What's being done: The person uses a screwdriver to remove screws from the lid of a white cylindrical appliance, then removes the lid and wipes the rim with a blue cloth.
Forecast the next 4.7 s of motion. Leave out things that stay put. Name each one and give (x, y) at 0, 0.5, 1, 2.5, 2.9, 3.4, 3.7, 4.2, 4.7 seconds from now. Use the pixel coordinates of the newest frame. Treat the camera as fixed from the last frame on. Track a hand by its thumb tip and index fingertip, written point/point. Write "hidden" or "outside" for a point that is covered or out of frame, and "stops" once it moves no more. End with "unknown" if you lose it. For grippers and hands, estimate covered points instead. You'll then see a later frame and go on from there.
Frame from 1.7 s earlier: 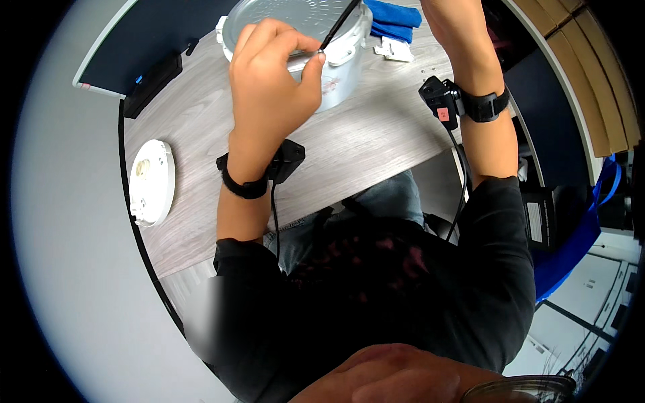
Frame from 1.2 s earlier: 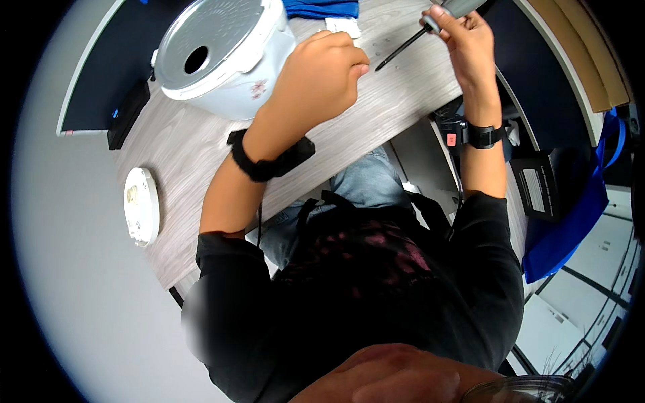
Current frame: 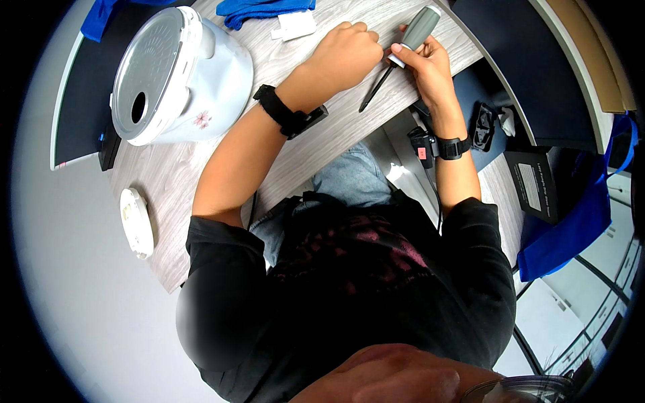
gray-handled screwdriver: (397, 58) (354, 55) (228, 86) (234, 99) (233, 105) (245, 95) stops
round metal inner lid: (148, 71) (148, 71) (148, 71) (148, 71) (148, 71) (148, 71) (137, 95) (130, 107) (113, 153)
left hand: (362, 55)/(365, 55) (269, 135)/(269, 114) (114, 247)/(94, 242) (91, 236)/(72, 229) (90, 242)/(74, 231) (83, 235)/(69, 221) (82, 239)/(68, 224) (83, 248)/(71, 230) (100, 288)/(85, 274)
right hand: (391, 46)/(396, 31) (307, 59)/(308, 45) (123, 176)/(135, 148) (161, 151)/(172, 134) (162, 156)/(172, 142) (143, 148)/(152, 118) (85, 204)/(61, 159) (88, 219)/(69, 187) (100, 282)/(76, 266)

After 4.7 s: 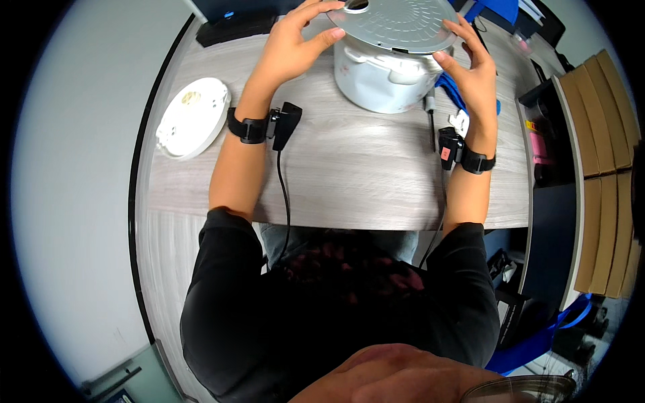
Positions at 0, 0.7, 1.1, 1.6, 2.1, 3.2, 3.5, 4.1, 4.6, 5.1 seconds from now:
round metal inner lid: (393, 20) (307, 94) (304, 105) (296, 92) (297, 85) (276, 87) stops
white rice cooker body: (388, 65) (388, 65) (388, 65) (388, 65) (388, 65) (388, 65) (388, 65) (388, 65) (405, 35) (393, 39)
blue cloth: (450, 89) (450, 89) (450, 89) (450, 89) (450, 89) (493, 80) (493, 63) (489, 58) (475, 50) (464, 55)
left hand: (337, 36)/(336, 7) (269, 134)/(270, 121) (268, 143)/(266, 125) (288, 138)/(277, 117) (329, 111)/(320, 90) (486, 111)/(486, 94) (485, 111)/(487, 96) (505, 105)/(500, 47) (458, 57)/(463, 34) (436, 54)/(434, 33)
right hand: (429, 55)/(442, 24) (332, 124)/(333, 107) (317, 131)/(322, 119) (316, 118)/(319, 102) (364, 115)/(360, 95) (475, 73)/(477, 50) (493, 56)/(497, 40) (496, 57)/(508, 40) (484, 56)/(487, 31) (470, 59)/(470, 29)

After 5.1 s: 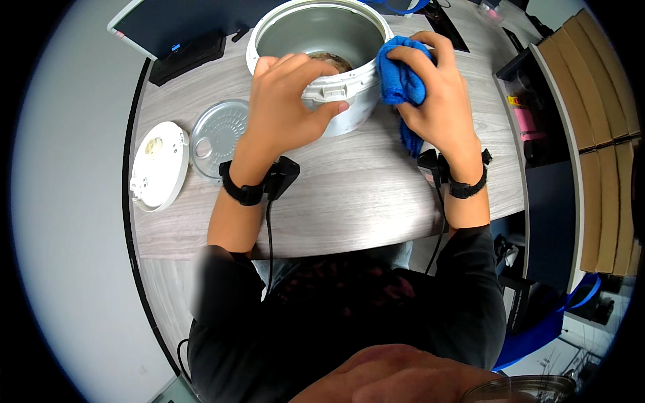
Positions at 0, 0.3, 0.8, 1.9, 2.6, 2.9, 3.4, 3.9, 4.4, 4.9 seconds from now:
blue cloth: (402, 77) (387, 89) (403, 81) (414, 77) (415, 76) (415, 77) (390, 98) (407, 87) (385, 105) (396, 100)
left hand: (343, 107)/(333, 78) (335, 106)/(330, 75) (341, 106)/(325, 81) stops
right hand: (400, 94)/(386, 54) (374, 106)/(357, 67) (392, 93)/(377, 52) (395, 84)/(380, 44) (394, 86)/(377, 48) (392, 85)/(377, 48) (362, 114)/(347, 80) (378, 100)/(366, 64) (358, 117)/(343, 94) (369, 116)/(356, 87)

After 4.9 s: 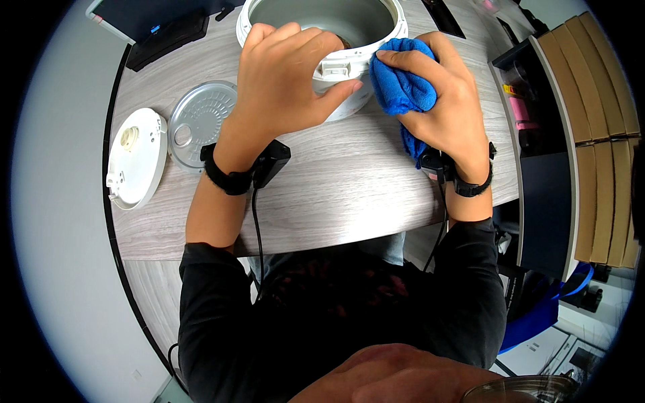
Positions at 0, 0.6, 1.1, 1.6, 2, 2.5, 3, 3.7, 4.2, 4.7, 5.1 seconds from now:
white rice cooker body: (324, 44) (328, 44) (331, 40) (334, 48) (329, 52) (326, 54) (324, 60) (320, 69) (307, 73) stops
blue cloth: (403, 83) (410, 82) (429, 64) (429, 82) (417, 77) (405, 84) (423, 97) (400, 112) (411, 106) (373, 117) (367, 116)
left hand: (352, 86)/(337, 55) (353, 85)/(338, 57) (345, 81)/(327, 61) (353, 92)/(341, 65) (333, 98)/(314, 70) (341, 99)/(324, 66) (333, 107)/(327, 73) (353, 118)/(341, 82) (346, 120)/(336, 88) (336, 111)/(336, 83) (336, 109)/(334, 81)
right hand: (391, 97)/(382, 58) (401, 96)/(386, 60) (417, 70)/(412, 37) (418, 92)/(408, 53) (406, 91)/(398, 42) (394, 97)/(383, 52) (409, 106)/(403, 58) (396, 123)/(379, 76) (398, 115)/(379, 68) (373, 121)/(350, 79) (377, 118)/(348, 80)

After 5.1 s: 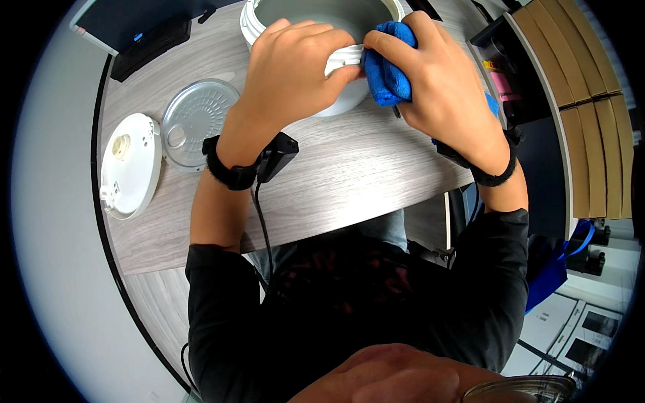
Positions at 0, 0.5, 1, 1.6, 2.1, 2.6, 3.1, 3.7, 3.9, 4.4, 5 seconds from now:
white rice cooker body: (322, 38) (330, 38) (338, 36) (342, 28) (343, 34) (344, 35) (350, 34) (345, 36) (345, 38) (342, 39) (338, 39)
blue cloth: (387, 71) (412, 64) (418, 63) (410, 77) (419, 82) (414, 82) (420, 83) (411, 86) (415, 85) (416, 87) (420, 76)
left hand: (352, 71)/(349, 45) (366, 76)/(352, 51) (368, 70)/(355, 47) (359, 68)/(364, 38) (365, 73)/(367, 43) (361, 73)/(367, 42) (364, 73)/(370, 42) (367, 77)/(371, 43) (369, 77)/(367, 45) (368, 77)/(362, 46) (363, 77)/(356, 48)
right hand: (394, 74)/(370, 37) (419, 71)/(398, 36) (419, 69)/(398, 35) (408, 91)/(387, 51) (419, 96)/(401, 64) (412, 94)/(397, 61) (420, 95)/(402, 63) (410, 97)/(393, 62) (414, 96)/(396, 64) (406, 96)/(399, 59) (406, 86)/(403, 55)

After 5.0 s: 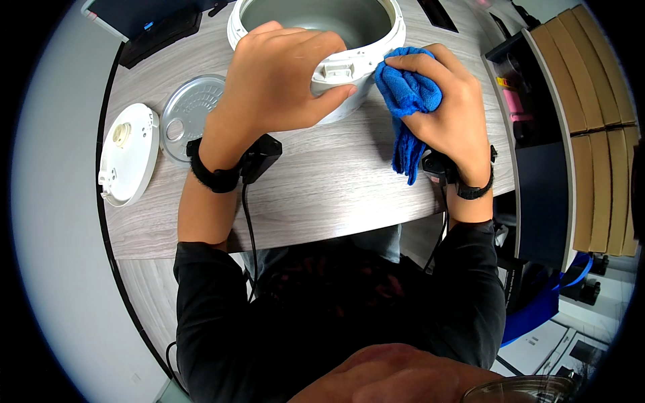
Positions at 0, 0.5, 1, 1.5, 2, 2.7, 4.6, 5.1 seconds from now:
white rice cooker body: (317, 44) (317, 44) (322, 41) (322, 39) (320, 41) (330, 36) (284, 43) (294, 43)
blue cloth: (408, 91) (401, 94) (408, 92) (416, 88) (426, 69) (446, 59) (395, 32) (365, 67)
left hand: (343, 87)/(337, 55) (338, 84)/(330, 58) (326, 85)/(321, 58) (320, 85)/(315, 60) (320, 86)/(315, 58) (355, 93)/(349, 56) (323, 98)/(311, 66) (331, 94)/(326, 57)
right hand: (393, 101)/(389, 65) (389, 98)/(385, 68) (399, 101)/(390, 62) (407, 99)/(391, 60) (416, 76)/(409, 38) (434, 65)/(431, 21) (397, 39)/(382, 19) (385, 74)/(370, 47)

